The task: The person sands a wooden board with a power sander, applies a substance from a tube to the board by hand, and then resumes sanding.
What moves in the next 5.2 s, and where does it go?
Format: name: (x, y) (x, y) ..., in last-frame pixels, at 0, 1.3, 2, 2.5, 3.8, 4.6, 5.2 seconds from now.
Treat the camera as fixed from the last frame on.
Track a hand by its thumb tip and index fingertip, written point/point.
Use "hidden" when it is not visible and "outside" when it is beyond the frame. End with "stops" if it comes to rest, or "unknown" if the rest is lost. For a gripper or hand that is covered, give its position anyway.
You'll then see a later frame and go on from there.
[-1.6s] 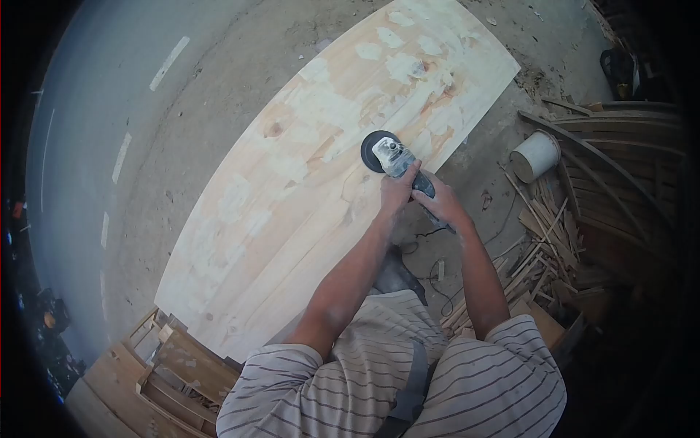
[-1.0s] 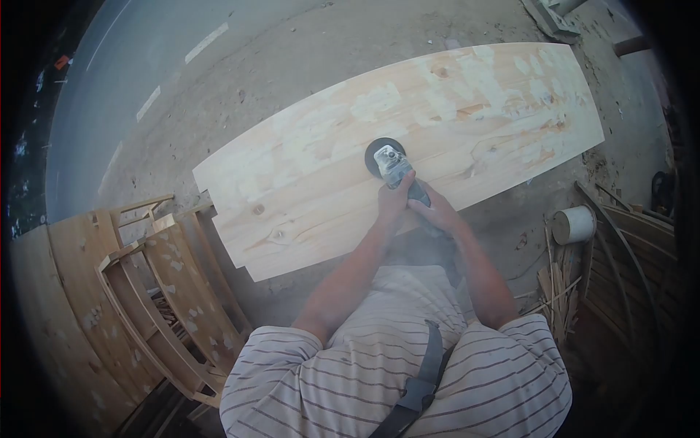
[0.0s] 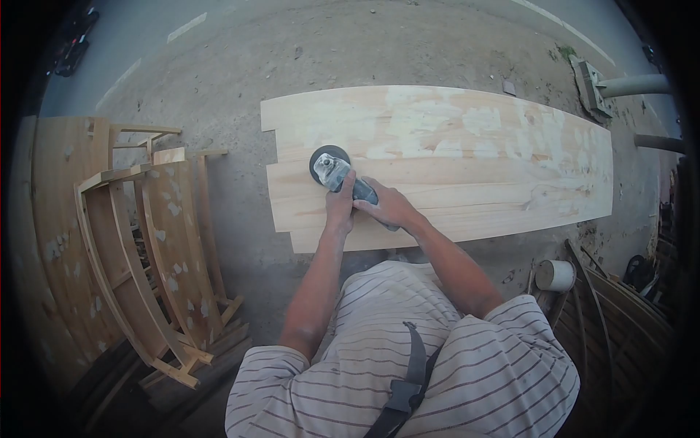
angle grinder with sanding disc: (343, 180) (536, 176) (438, 179) (386, 163) (518, 167) (466, 165) (552, 186)
left hand: (349, 172)/(352, 176) (548, 180)/(539, 185) (450, 175)/(441, 181) (393, 156)/(391, 164) (532, 171)/(521, 175) (478, 166)/(471, 172) (563, 192)/(552, 196)
right hand: (354, 206)/(367, 180) (541, 200)/(541, 189) (447, 205)/(447, 186) (395, 188)/(401, 174) (518, 188)/(515, 179) (471, 191)/(474, 183) (551, 204)/(548, 201)

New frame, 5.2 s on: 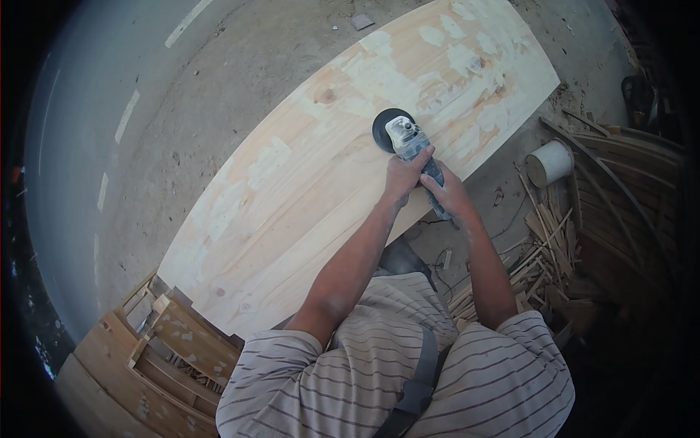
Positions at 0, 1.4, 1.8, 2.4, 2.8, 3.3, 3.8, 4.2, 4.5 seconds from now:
angle grinder with sanding disc: (413, 149) (378, 195) (440, 160) (260, 227) (200, 294) (191, 297) (215, 255) (257, 204) (275, 190)
left hand: (429, 149)/(424, 158) (391, 195)/(389, 197) (457, 163)/(449, 168) (259, 223)/(272, 220) (196, 291)/(205, 284) (185, 293)/(196, 286) (211, 250)/(223, 245) (261, 197)/(272, 196) (280, 189)/(284, 187)
right hand: (421, 178)/(427, 164) (399, 225)/(404, 198) (445, 189)/(449, 168) (277, 251)/(274, 218) (214, 308)/(211, 280) (199, 311)/(199, 284) (234, 271)/(233, 241) (277, 227)/(280, 197) (292, 218)/(297, 192)

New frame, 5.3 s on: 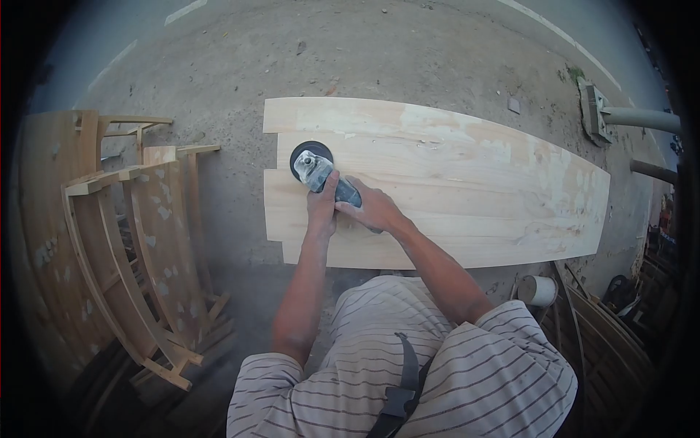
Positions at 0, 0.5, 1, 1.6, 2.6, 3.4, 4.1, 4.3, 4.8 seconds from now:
angle grinder with sanding disc: (325, 178) (419, 184) (308, 155) (374, 144) (515, 172) (447, 167) (516, 176) (543, 190) (563, 202)
left hand: (334, 173)/(334, 174) (437, 190)/(428, 188) (314, 145)/(318, 150) (387, 137)/(382, 143) (528, 177)/(517, 180) (457, 158)/(448, 161) (527, 174)/(516, 177) (554, 193)/(542, 194) (573, 209)/(561, 210)
right hand: (336, 208)/(351, 183) (418, 218)/(427, 198) (318, 179)/(334, 154) (381, 172)/(397, 152) (515, 196)/(516, 186) (451, 192)/(457, 173) (516, 199)/(514, 188) (543, 212)/(539, 202) (559, 217)/(555, 213)

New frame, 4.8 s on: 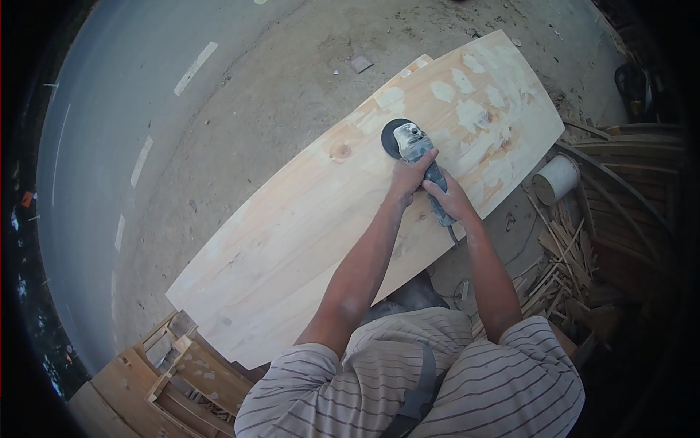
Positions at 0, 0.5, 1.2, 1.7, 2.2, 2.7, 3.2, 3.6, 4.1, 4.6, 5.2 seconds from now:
angle grinder with sanding disc: (418, 155) (333, 220) (424, 176) (300, 233) (351, 167) (408, 163) (441, 277) (406, 343) (401, 329) (433, 351) (417, 383)
large notched pale wooden board: (372, 197) (372, 197) (372, 197) (372, 197) (372, 197) (372, 197) (354, 205) (338, 230) (350, 223) (331, 273) (331, 273)
left hand: (435, 151)/(429, 162) (340, 213)/(345, 213) (441, 173)/(436, 179) (295, 228)/(305, 223) (355, 158)/(360, 163) (384, 175)/(400, 181) (219, 340)/(223, 353) (235, 351)/(248, 356) (253, 366)/(266, 368) (353, 370)/(359, 359) (402, 399)/(404, 382)
right hand: (423, 185)/(428, 170) (354, 246)/(363, 216) (432, 203)/(436, 184) (319, 256)/(329, 227) (368, 193)/(381, 165) (413, 200)/(411, 185) (434, 292)/(429, 281) (396, 355)/(397, 338) (403, 337)/(390, 326) (433, 364)/(417, 338) (447, 398)/(443, 382)

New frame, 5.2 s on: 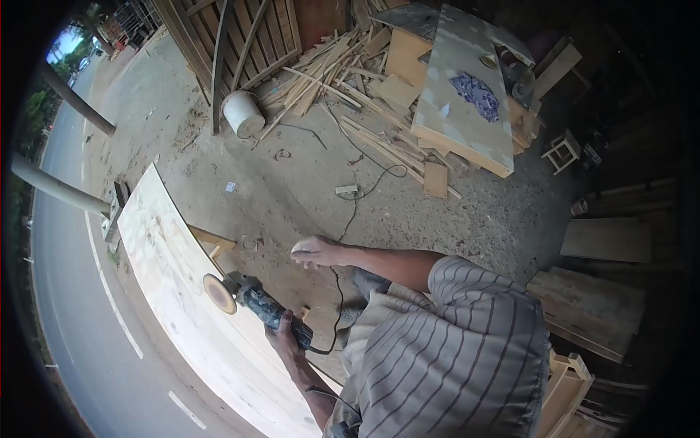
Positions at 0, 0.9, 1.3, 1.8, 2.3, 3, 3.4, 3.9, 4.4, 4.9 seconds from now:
angle grinder with sanding disc: (257, 301) (337, 340) (368, 419) outside (395, 437) stops
small white glue tube: (445, 111) (436, 98) (286, 239) (249, 426) (247, 435) (234, 426) (227, 418) (220, 412) (241, 432) (226, 419)
left hand: (288, 313)/(278, 308) (362, 320)/(359, 327) (375, 397)/(378, 403) (386, 424)/(394, 425) stops
right hand: (291, 257)/(293, 258) (428, 101)/(433, 100) (289, 222)/(284, 215) (262, 392)/(254, 390) (262, 403)/(256, 403) (251, 392)/(244, 393) (243, 387)/(237, 386) (235, 381)/(229, 380) (259, 403)/(253, 402) (244, 390)/(237, 390)

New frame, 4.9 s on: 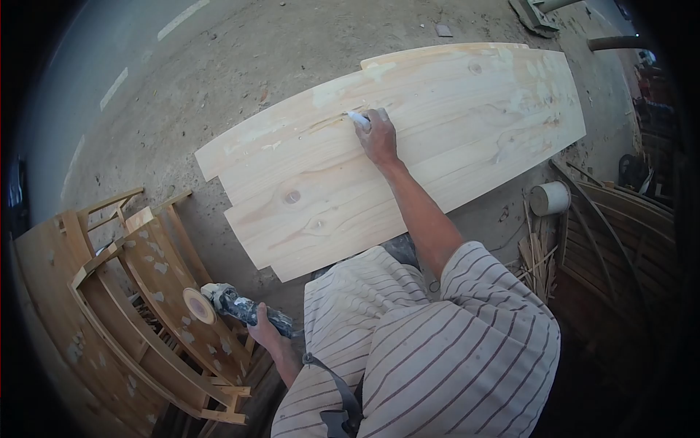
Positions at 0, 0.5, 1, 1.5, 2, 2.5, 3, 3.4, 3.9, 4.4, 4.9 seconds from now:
angle grinder with sanding disc: (233, 306) (257, 306) (286, 310) (302, 299) (307, 293) (303, 290) (297, 293) (290, 298) (283, 297) (284, 297) (264, 301)
small white glue tube: (360, 120) (419, 99) (445, 92) (467, 87) (485, 83) (493, 81) (438, 125) (394, 136) (398, 130) (387, 132) (341, 154)
left hand: (262, 304)/(259, 305) (287, 302)/(284, 305) (316, 303)/(313, 307) (330, 294)/(330, 299) (340, 286)/(336, 293) (337, 285)/(333, 292) (332, 288)/(327, 292) (324, 294)/(318, 297) (316, 293)/(312, 297) (317, 291)/(311, 295) (296, 298)/(290, 301)
right hand: (358, 124)/(364, 116) (416, 102)/(423, 97) (442, 96)/(449, 90) (464, 89)/(471, 86) (482, 84)/(488, 82) (489, 82)/(496, 81) (435, 127)/(440, 124) (393, 139)/(397, 131) (397, 136)/(401, 127) (386, 136)/(390, 129) (342, 161)/(344, 152)

